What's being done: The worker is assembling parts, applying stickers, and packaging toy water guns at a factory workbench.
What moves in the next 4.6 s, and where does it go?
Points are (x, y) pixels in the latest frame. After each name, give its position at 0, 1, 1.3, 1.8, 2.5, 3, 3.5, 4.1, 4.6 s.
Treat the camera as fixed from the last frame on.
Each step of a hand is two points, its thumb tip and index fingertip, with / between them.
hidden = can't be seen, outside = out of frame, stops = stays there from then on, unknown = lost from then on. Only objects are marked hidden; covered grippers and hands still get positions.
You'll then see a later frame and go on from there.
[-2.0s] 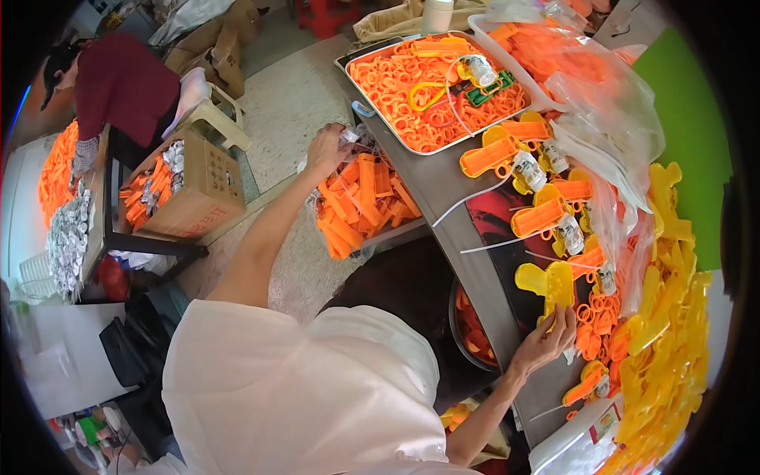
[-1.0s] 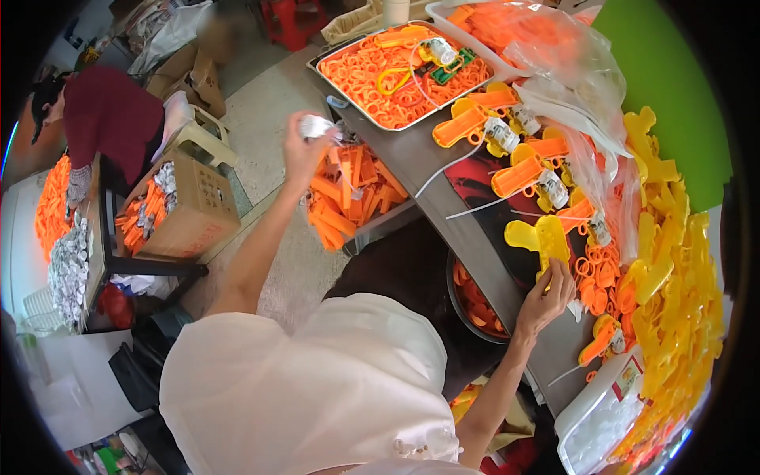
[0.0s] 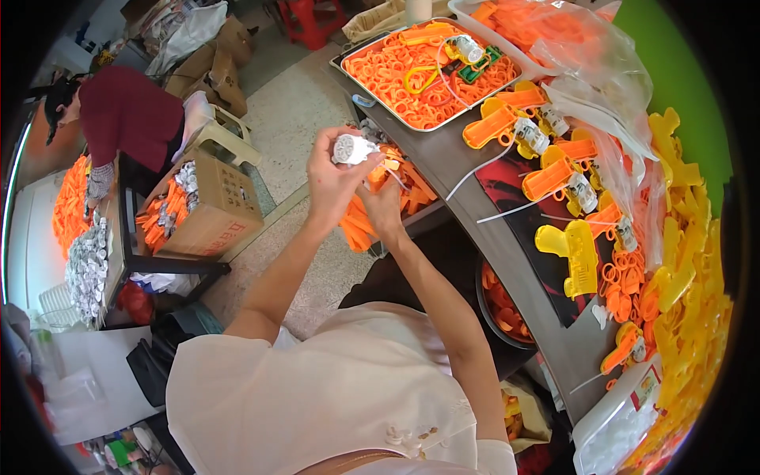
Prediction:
white motor mechanism with tube: (353, 150) (342, 137) (342, 143) (352, 160) (352, 147) (355, 151) (355, 151) hidden hidden
white motor mechanism with tube: hidden hidden hidden hidden (455, 287) (490, 286) (503, 292) (552, 327) (608, 396)
orange handle insert: hidden hidden hidden hidden (381, 291) (451, 265) (473, 272) (528, 330) (563, 370)
left hand: (379, 158)/(355, 136) (361, 138)/(335, 134) (363, 143)/(339, 142) (371, 163)/(351, 157) (372, 147)/(352, 139) (431, 212)/(437, 194) (489, 272)/(502, 268) (554, 334)/(565, 323) (565, 243)/(587, 234)
right hand: (351, 180)/(378, 163) (398, 182)/(419, 165) (360, 238)/(352, 218) (378, 215)/(384, 196) (462, 258)/(441, 254) (505, 266)/(479, 255) (520, 265)/(497, 258) (531, 328)/(538, 306) (628, 382)/(618, 377)

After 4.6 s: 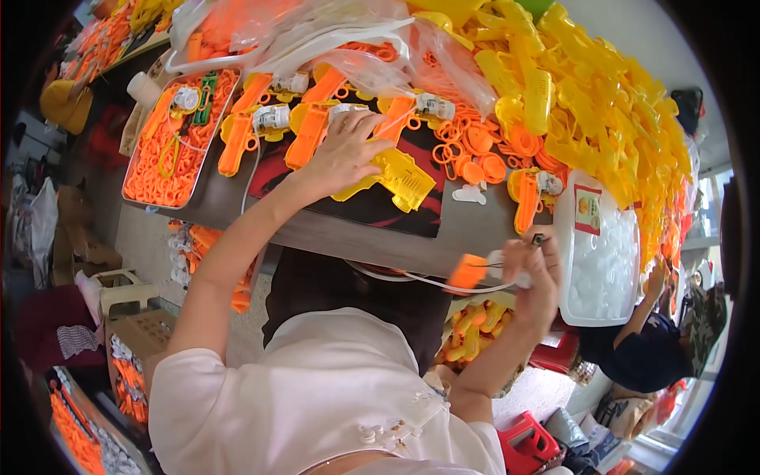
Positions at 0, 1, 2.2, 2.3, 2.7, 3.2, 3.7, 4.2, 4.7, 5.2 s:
yellow toy gun shell: (394, 175) (394, 178) (394, 168) (399, 169) (383, 166) (376, 173) (384, 170) (371, 160) (369, 159) (376, 174)
white motor mechanism with tube: (522, 273) hidden (434, 191) (433, 191) (418, 187) (420, 185) (412, 184) stops
orange handle insert: (467, 274) (491, 214) (496, 235) (496, 235) (456, 229) (436, 233) (370, 176) (376, 181) (381, 178) (357, 176)
left hand: (379, 170)/(391, 145) (378, 176)/(384, 156) (385, 180)/(378, 180) (394, 185)/(387, 183) (388, 186)/(381, 178) (421, 255)/(406, 237) (373, 182)/(365, 156) (378, 195)/(371, 164) (380, 196)/(374, 165) (366, 176)/(364, 159)
right hand: (536, 242)/(523, 244) (413, 204)/(418, 201) (434, 193)/(445, 168) (460, 204)/(470, 181) (460, 234)/(468, 201) (427, 251)/(440, 223) (407, 184)/(409, 172) (402, 174)/(400, 166) (398, 176)/(392, 161) (401, 198)/(403, 166)

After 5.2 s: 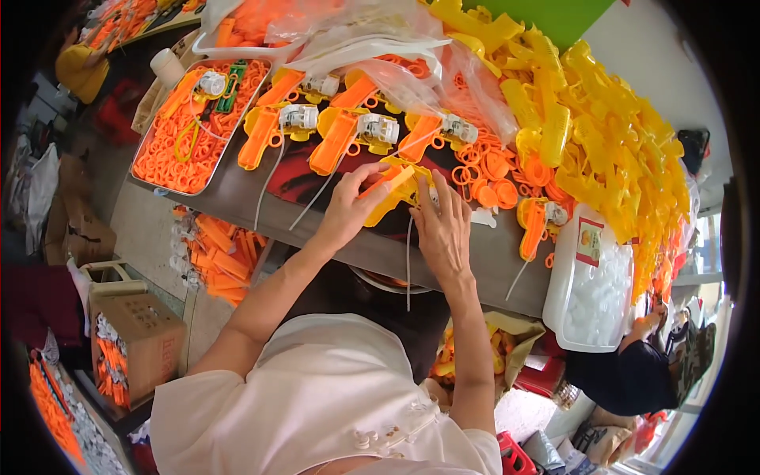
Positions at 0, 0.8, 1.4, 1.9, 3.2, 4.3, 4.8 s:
yellow toy gun shell: (398, 185) (402, 175) (427, 189) (412, 182) (421, 200) (402, 201) (407, 202)
white motor mechanism with tube: (432, 195) (429, 192) (439, 209) (431, 181) (442, 198) (421, 197) (421, 195)
orange handle insert: (380, 185) (399, 183) hidden hidden (375, 221) (363, 225) (362, 222)
left hand: (388, 187)/(386, 169) (393, 197)/(397, 185) (412, 193)/(423, 187) (409, 190)/(413, 186) (421, 179)/(445, 168) (406, 194)/(436, 178) (406, 194)/(434, 174)
right hand: (417, 212)/(424, 181) (415, 200)/(419, 186) (437, 221)/(452, 199) (423, 202)/(444, 198) (426, 209)/(449, 201) (416, 205)/(419, 198) (412, 220)/(441, 183)

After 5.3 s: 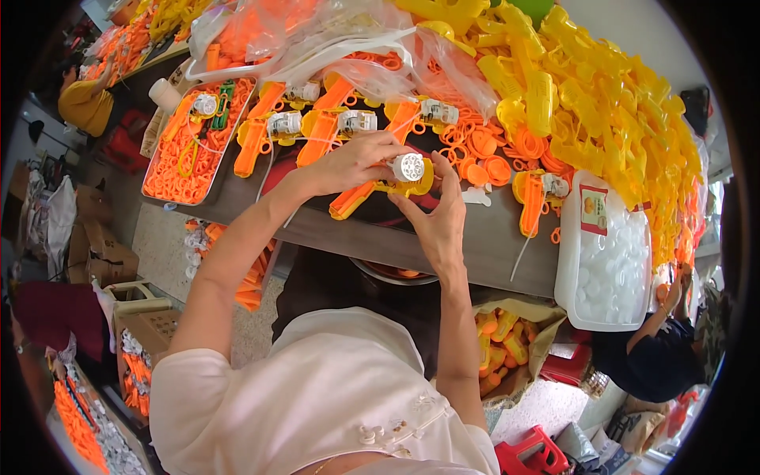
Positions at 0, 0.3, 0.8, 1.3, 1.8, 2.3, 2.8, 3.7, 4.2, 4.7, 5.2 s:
yellow toy gun shell: (382, 184) (382, 183) (386, 186) (396, 189) (409, 198) (397, 176) (399, 171) (400, 168) (400, 178) (384, 182) (382, 174)
white motor mechanism with tube: (407, 167) (409, 171) (415, 179) (419, 181) (422, 187) (425, 182) (429, 182) (416, 178) (412, 182) stops
orange handle insert: (353, 198) (350, 199) (342, 199) (356, 197) (370, 196) (383, 194) (381, 203) (388, 182) (391, 181) (374, 199) (376, 190)
orange ring trigger: (556, 235) (556, 235) (556, 235) (556, 235) (550, 231) (407, 213) (401, 200) (398, 205) (397, 208) (394, 205) (391, 205)
left hand: (393, 177)/(412, 153) (394, 182)/(413, 157) (394, 183)/(414, 164) (401, 190)/(419, 162) (409, 198)/(424, 173) (385, 190)/(389, 179) (398, 184)/(397, 167) (406, 199)/(405, 189) (399, 192)/(407, 184) (361, 171)/(372, 158) (381, 241)/(382, 228)
right hand: (393, 200)/(434, 156) (394, 198)/(436, 157) (388, 200)/(440, 159) (396, 205)/(443, 162) (544, 235)/(547, 239) (409, 227)/(414, 220) (406, 218)/(404, 199) (420, 195)/(426, 168) (418, 198)/(423, 170) (420, 196)/(423, 169) (406, 195)/(416, 164)

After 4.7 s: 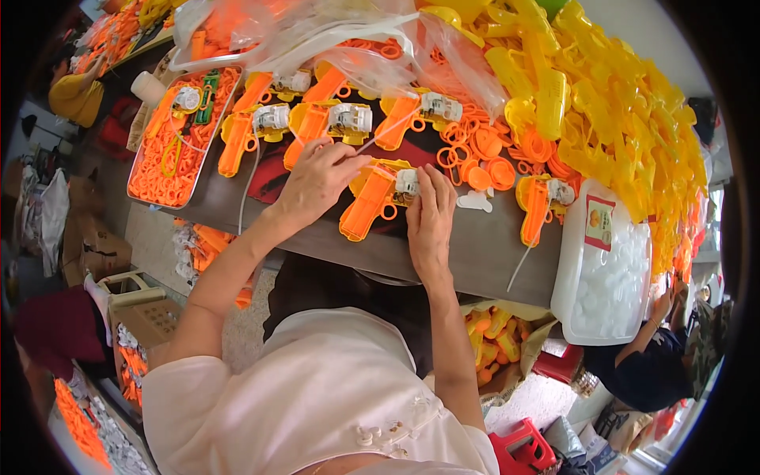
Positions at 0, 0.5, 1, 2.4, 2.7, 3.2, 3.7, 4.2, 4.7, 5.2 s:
yellow toy gun shell: (379, 185) (376, 179) (459, 217) (473, 184) stops
white motor mechanism with tube: hidden hidden hidden (185, 238) (185, 238) (183, 234) (223, 249) (389, 305) (441, 258) (412, 235)
white motor mechanism with tube: (407, 182) (407, 185) (509, 233) (512, 180) stops
orange handle insert: (367, 204) (369, 197) (455, 239) (476, 204) stops
yellow toy gun shell: hidden hidden hidden (389, 180) (379, 166) (376, 171) (377, 176) (377, 176) (393, 184) (392, 185)
orange handle insert: hidden hidden hidden hidden hidden hidden (229, 270) (352, 274) (511, 263) (475, 280)
left hand: (354, 173)/(366, 159) (374, 249)/(375, 236) (375, 209)/(382, 199) (378, 219)/(388, 204) (249, 238)/(242, 239) (190, 234)/(180, 236) (234, 257)/(195, 247) (340, 278)/(338, 278) (380, 172)/(383, 146) (376, 182)/(387, 162)
right hand: (416, 199)/(421, 172) (401, 200)/(414, 168) (467, 242)/(480, 209) (413, 197)/(434, 170) (387, 197)/(389, 163) (388, 199)/(390, 169) (255, 244)/(254, 233) (415, 260)/(392, 258) (438, 224)/(439, 221) (408, 208)/(414, 206)

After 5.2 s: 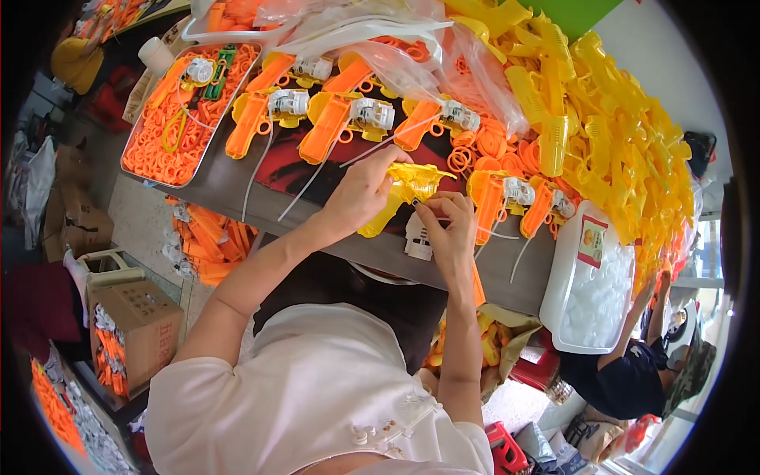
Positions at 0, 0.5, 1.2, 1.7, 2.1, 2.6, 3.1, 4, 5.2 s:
white motor mechanism with tube: (419, 236) (420, 237) (417, 233) (421, 229) (421, 199) (420, 197) (417, 186) (408, 221) (412, 231)
yellow toy gun shell: (407, 185) (412, 186) (401, 182) (405, 180) (394, 172) (388, 178) (383, 174) (377, 180) (399, 195)
orange handle insert: (477, 285) (480, 288) (482, 276) (465, 257) (474, 165) (386, 192) (366, 197) (369, 201) hidden
left hand: (391, 179)/(405, 162) (394, 180)/(410, 164) (384, 179)/(389, 158) (403, 195)/(390, 189) (399, 193)/(392, 188) (381, 192)/(361, 157) (372, 214)/(370, 174) (366, 217)/(372, 201) (391, 213)/(394, 201)
right hand: (419, 209)/(424, 208) (426, 209)/(433, 209) (406, 201)/(416, 198) (467, 280)/(486, 268) (485, 190)/(507, 173) (383, 251)/(392, 226) (406, 190)/(404, 172) (403, 191)/(397, 177) (415, 247)/(405, 218)

